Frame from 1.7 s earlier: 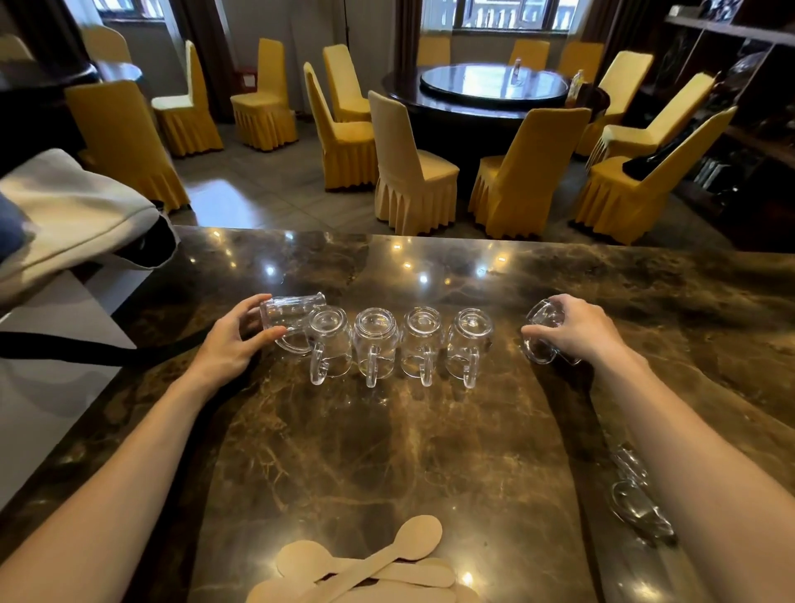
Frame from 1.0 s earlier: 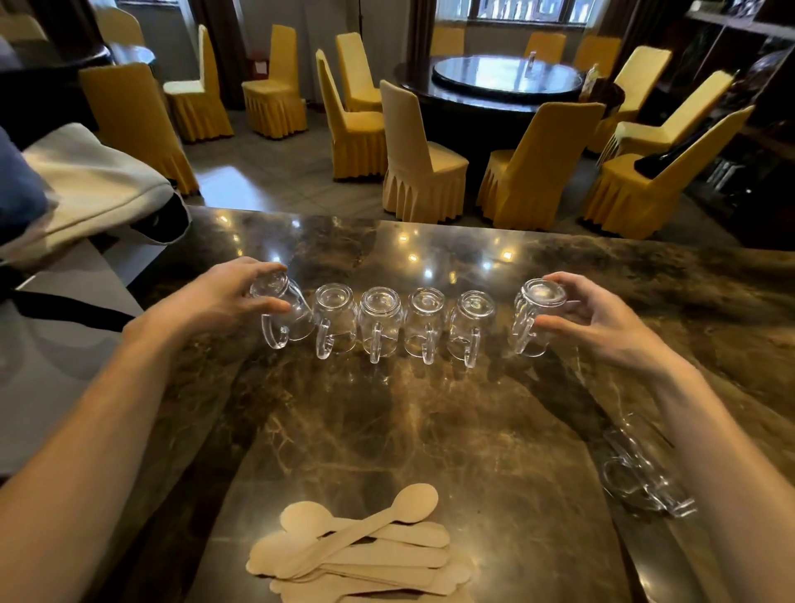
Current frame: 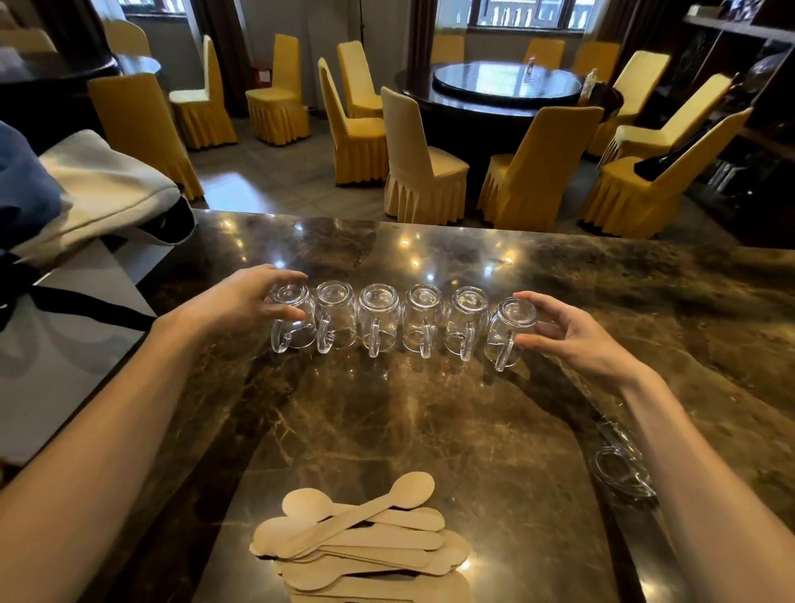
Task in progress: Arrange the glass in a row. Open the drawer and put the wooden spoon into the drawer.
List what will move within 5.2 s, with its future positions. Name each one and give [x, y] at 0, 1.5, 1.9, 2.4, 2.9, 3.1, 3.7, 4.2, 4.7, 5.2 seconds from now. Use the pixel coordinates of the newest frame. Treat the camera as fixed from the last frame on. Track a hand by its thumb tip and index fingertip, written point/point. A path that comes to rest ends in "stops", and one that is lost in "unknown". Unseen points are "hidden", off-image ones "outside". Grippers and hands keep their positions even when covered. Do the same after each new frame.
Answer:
small clear glass mug: [625, 460] [639, 451] [629, 406] [569, 341] [552, 332] [555, 335] [560, 332] [554, 336] stops
left hand: [304, 314]/[310, 273] [422, 423]/[440, 396] [422, 429]/[438, 403] [429, 426]/[446, 401] [422, 417]/[439, 396] [425, 417]/[442, 398] [404, 406]/[421, 395] [324, 416]/[341, 395] [253, 539]/[256, 473] [239, 532]/[242, 472]
right hand: [515, 345]/[509, 299] [622, 474]/[661, 429] [603, 406]/[652, 363] [548, 350]/[574, 306] [532, 344]/[553, 299] [536, 343]/[558, 301] [527, 339]/[560, 293] [446, 419]/[482, 362] outside outside

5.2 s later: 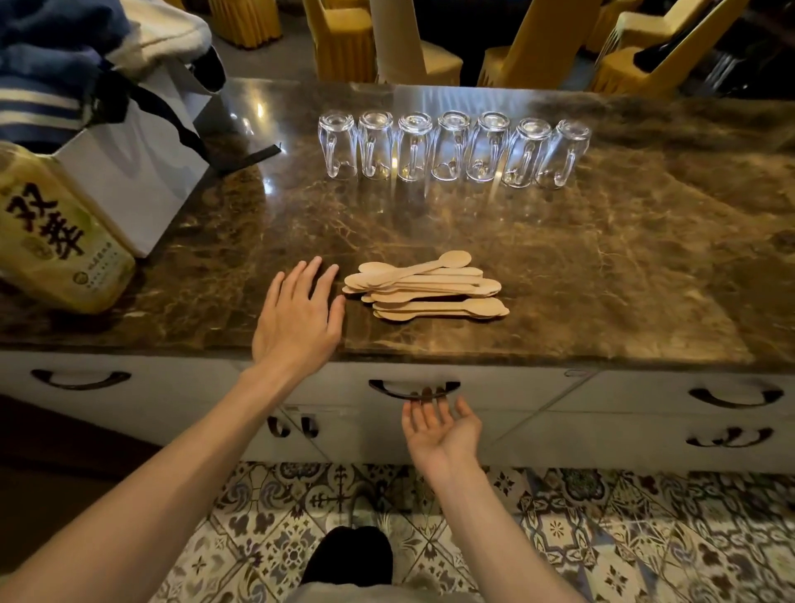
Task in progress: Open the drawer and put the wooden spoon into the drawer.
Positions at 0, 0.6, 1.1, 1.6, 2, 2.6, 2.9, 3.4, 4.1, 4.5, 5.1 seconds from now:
bunch of wooden spoons: [426, 288] [426, 288] [426, 288] [426, 288] [426, 288] [426, 288] [426, 288] [430, 306] [416, 309] [418, 311] [382, 404]
white drawer with black handle: [415, 389] [418, 408] [410, 442] [409, 466] [403, 472] [407, 481] stops
left hand: [338, 293]/[329, 260] [344, 296]/[335, 265] [336, 303]/[327, 272] [344, 304]/[333, 273] [343, 305]/[333, 274] [347, 317]/[336, 285] [348, 317]/[339, 284] [349, 310]/[339, 277] [342, 307]/[331, 275] [344, 307]/[334, 277] [340, 299]/[330, 268]
right hand: [449, 395]/[429, 396] [453, 422]/[439, 417] [448, 527]/[441, 528] outside outside outside/[419, 568] [422, 413]/[432, 347] [434, 330]/[420, 264] [412, 331]/[423, 309] [427, 330]/[429, 305] [379, 447]/[380, 414]

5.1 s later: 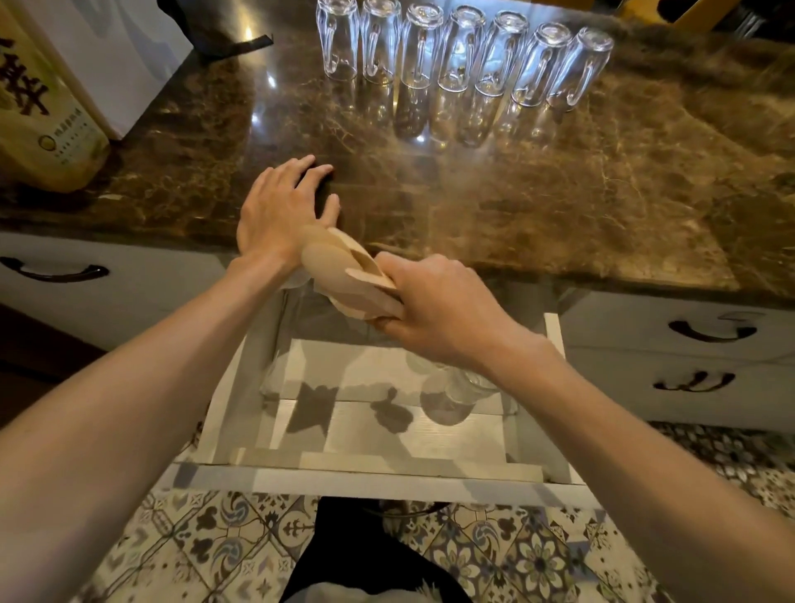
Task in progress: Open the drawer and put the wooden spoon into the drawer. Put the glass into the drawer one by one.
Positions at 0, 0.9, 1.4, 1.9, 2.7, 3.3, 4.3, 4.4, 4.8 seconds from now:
small clear glass mug: [338, 39] [338, 39] [338, 39] [338, 39] [338, 39] [338, 23] [326, 8] [322, 6] [317, 20]
small clear glass mug: [379, 41] [379, 41] [379, 41] [379, 41] [379, 41] [381, 32] [377, 24] [377, 22] [395, 46]
bunch of wooden spoons: [368, 282] [436, 437] [449, 443] [455, 454] hidden hidden hidden hidden [457, 431]
left hand: [332, 194]/[323, 161] [335, 200]/[326, 170] [335, 204]/[327, 175] [334, 213]/[325, 182] [326, 101]/[320, 87] [334, 42]/[337, 48] [327, 49]/[333, 44] [325, 57]/[332, 50] [315, 114]/[330, 104]
right hand: [362, 323]/[366, 292] [424, 462]/[431, 444] [467, 462]/[465, 450] [470, 476]/[490, 472] [384, 89]/[383, 86] [366, 40]/[372, 54] [365, 49]/[366, 61] [365, 54]/[364, 63] [383, 119]/[378, 109]

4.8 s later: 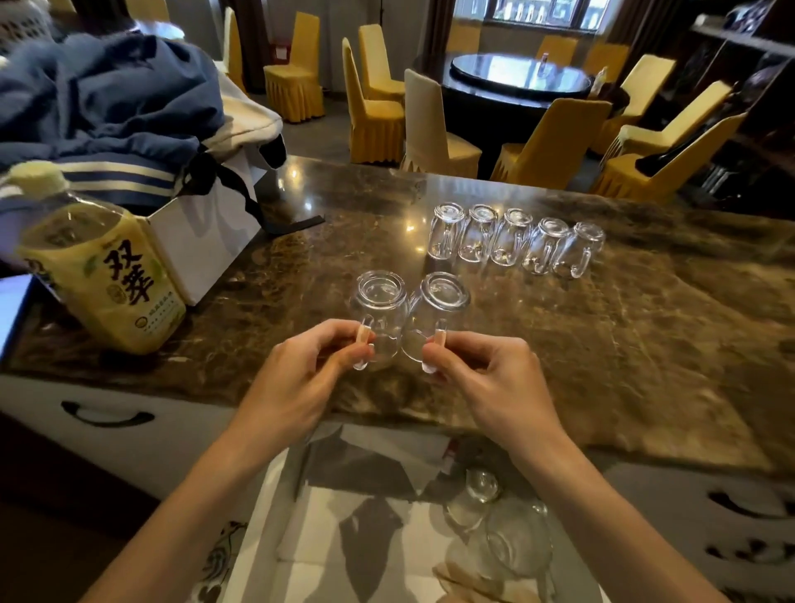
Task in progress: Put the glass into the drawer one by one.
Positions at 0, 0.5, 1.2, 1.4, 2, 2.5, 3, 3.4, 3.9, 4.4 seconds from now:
small clear glass mug: [379, 316] [358, 492] [349, 526] [353, 511] [333, 495] [325, 490] [331, 489] stops
small clear glass mug: [436, 317] [423, 500] [391, 545] [396, 522] [371, 504] [363, 499] [372, 500] stops
left hand: [366, 358]/[377, 341] [342, 556]/[356, 534] [350, 559]/[355, 552] [354, 540]/[360, 537] [338, 523]/[345, 517] [328, 518]/[332, 519] [368, 521]/[355, 508] [427, 391]/[433, 389] [431, 274]/[430, 270] [446, 260]/[440, 253]
right hand: [423, 359]/[418, 347] [409, 561]/[406, 583] [379, 582]/[377, 593] [379, 552]/[377, 565] [354, 532]/[351, 541] [339, 526]/[342, 525] [367, 545]/[380, 547] [427, 410]/[426, 413] [467, 281]/[477, 273] [478, 265]/[483, 262]

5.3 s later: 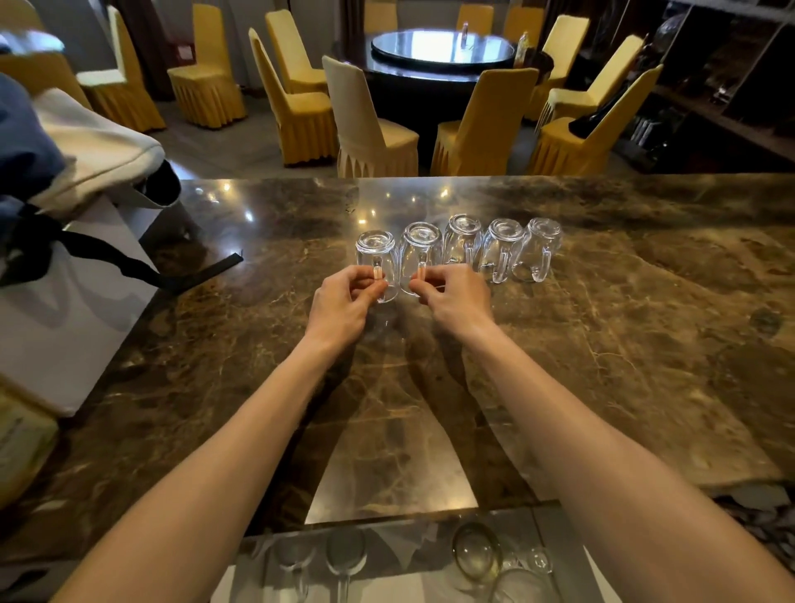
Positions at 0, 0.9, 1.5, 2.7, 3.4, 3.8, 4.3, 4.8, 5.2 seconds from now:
small clear glass mug: [376, 264] [351, 425] outside outside stops
small clear glass mug: [420, 257] [436, 416] outside [398, 595] [385, 602] stops
left hand: [383, 282]/[382, 271] [363, 475]/[362, 437] outside outside outside outside [429, 481]/[430, 461] [451, 307]/[435, 281] [468, 273]/[456, 256]
right hand: [409, 278]/[410, 279] [419, 465]/[412, 460] outside outside outside outside [434, 509]/[429, 486] [486, 317]/[492, 304] [495, 260]/[512, 254]

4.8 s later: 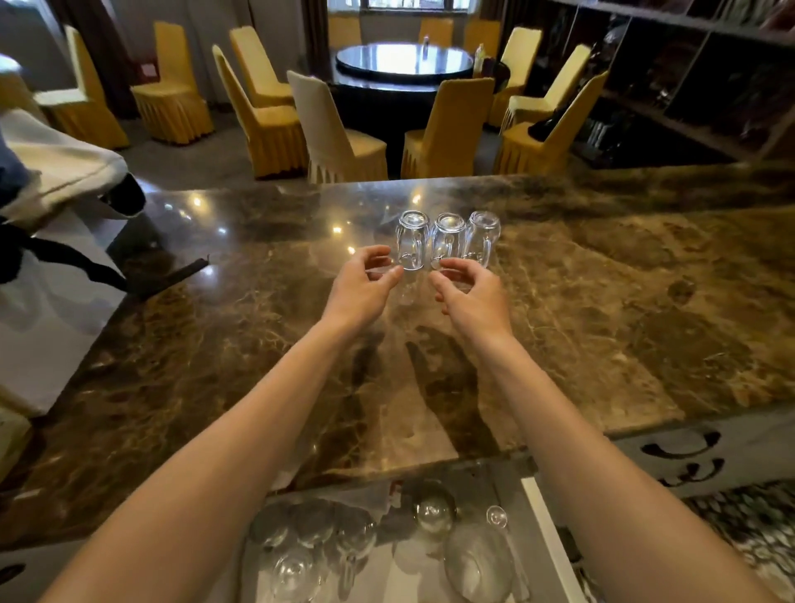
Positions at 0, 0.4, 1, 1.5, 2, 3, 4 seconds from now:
small clear glass mug: [411, 240] [415, 215] [414, 224] [402, 239] [354, 303] outside [360, 591]
small clear glass mug: [446, 240] [451, 222] [448, 234] [442, 249] [415, 303] [370, 566] [395, 543]
left hand: [402, 266]/[391, 247] [422, 244]/[414, 232] [427, 247]/[419, 243] [411, 267]/[406, 259] [367, 331]/[365, 316] outside outside
right hand: [429, 272]/[436, 264] [444, 232]/[462, 230] [435, 256]/[446, 254] [427, 272]/[437, 271] [408, 333]/[415, 315] [369, 599]/[376, 591] [395, 576]/[392, 575]

